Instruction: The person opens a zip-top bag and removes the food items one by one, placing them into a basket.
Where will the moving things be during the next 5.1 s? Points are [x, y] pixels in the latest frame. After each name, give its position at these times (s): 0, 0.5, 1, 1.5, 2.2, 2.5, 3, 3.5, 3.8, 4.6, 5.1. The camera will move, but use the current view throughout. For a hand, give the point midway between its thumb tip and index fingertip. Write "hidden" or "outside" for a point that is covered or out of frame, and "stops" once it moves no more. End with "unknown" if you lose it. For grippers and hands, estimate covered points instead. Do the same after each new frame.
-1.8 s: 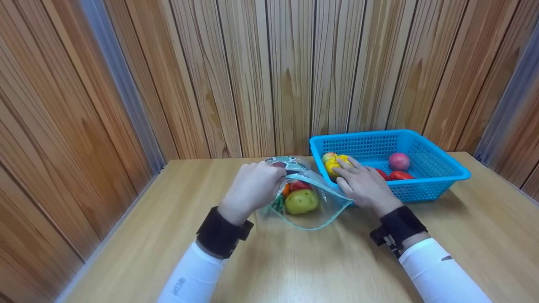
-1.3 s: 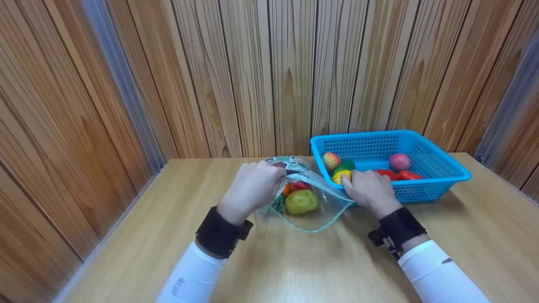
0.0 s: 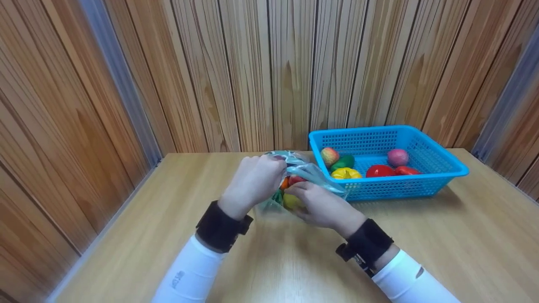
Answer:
clear zip-top bag: [303, 178] [306, 186] [307, 186] [303, 183] [287, 187] [302, 188] [304, 188] [304, 189] [305, 189] [303, 189] [297, 187]
yellow-green pear: [293, 200] [295, 201] [297, 207] [298, 194] [307, 183] [339, 152] [355, 152] [365, 149] [411, 163] stops
left hand: [287, 174] [299, 182] [298, 181] [289, 174] [282, 168] stops
right hand: [293, 203] [298, 202] [296, 206] [293, 195] [299, 183] [333, 147] [354, 148] [364, 161] [360, 156] [336, 171] [300, 196]

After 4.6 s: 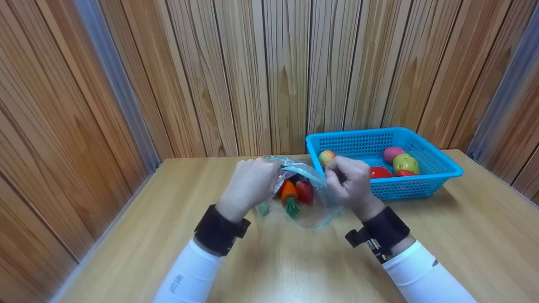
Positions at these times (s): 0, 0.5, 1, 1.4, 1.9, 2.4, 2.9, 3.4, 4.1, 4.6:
clear zip-top bag: [300, 192] [294, 190] [298, 191] [299, 191] [300, 190] [292, 187] [286, 190] [289, 195] [287, 192] [293, 193]
carrot with green top: [289, 193] [289, 193] [289, 192] [292, 196] [294, 198] [292, 196] [298, 192] [300, 187] [306, 163] [330, 148]
left hand: [282, 174] [281, 172] [283, 175] [283, 175] [285, 176] [282, 174] [283, 175] [279, 176] [268, 182] [273, 183]
right hand: [332, 173] [297, 198] [294, 219] [298, 223] [300, 225] [291, 203] [296, 195] [311, 183] [320, 171] [339, 153]

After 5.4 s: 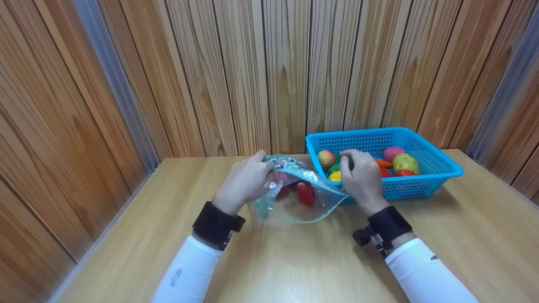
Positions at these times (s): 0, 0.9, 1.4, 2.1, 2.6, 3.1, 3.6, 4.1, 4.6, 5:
clear zip-top bag: [296, 190] [295, 187] [298, 187] [300, 200] [301, 201] [300, 196] [293, 196] [286, 198] [289, 198] [284, 194]
long green pepper: [262, 208] [262, 208] [262, 208] [279, 218] [283, 215] [293, 214] [287, 202] [288, 196] [294, 192] [313, 236]
left hand: [277, 175] [279, 183] [286, 185] [298, 196] [294, 194] [287, 187] [282, 182] [277, 180] [273, 182] [272, 184]
right hand: [346, 157] [289, 214] [288, 212] [295, 236] [303, 238] [291, 218] [291, 207] [300, 197] [312, 183] [297, 215]

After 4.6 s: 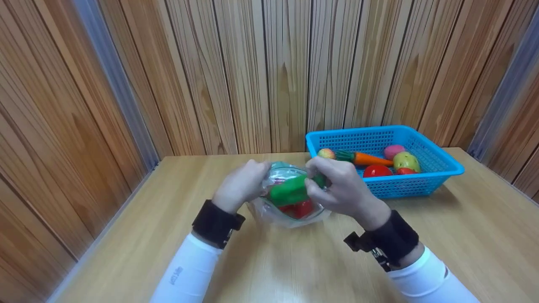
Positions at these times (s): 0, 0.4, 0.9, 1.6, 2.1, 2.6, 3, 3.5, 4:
long green pepper: [294, 190] [313, 235] [313, 235] [303, 198] [320, 153] [348, 148] [349, 147] [331, 165] [331, 165]
right hand: [313, 181] [297, 213] [305, 238] [306, 204] [322, 158] [358, 148] [356, 151] [341, 168] [316, 182]

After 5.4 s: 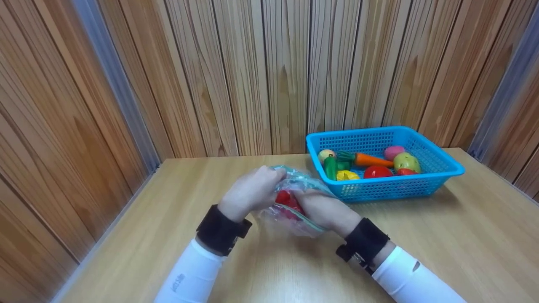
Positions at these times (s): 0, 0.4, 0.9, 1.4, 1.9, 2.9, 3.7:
red wax apple: [291, 205] [290, 193] [292, 197] [291, 200] [294, 197] [365, 150] hidden
right hand: [287, 204] [294, 196] [290, 200] [289, 204] [292, 194] [370, 148] [333, 159]

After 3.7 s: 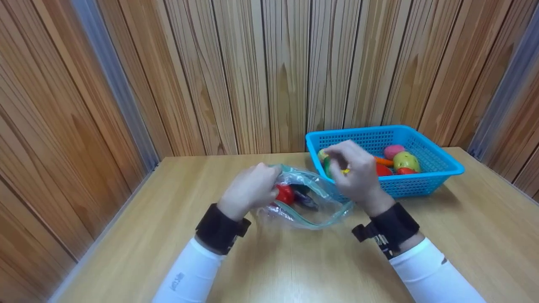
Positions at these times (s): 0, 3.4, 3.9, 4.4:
right hand: [333, 158] [289, 194] unknown

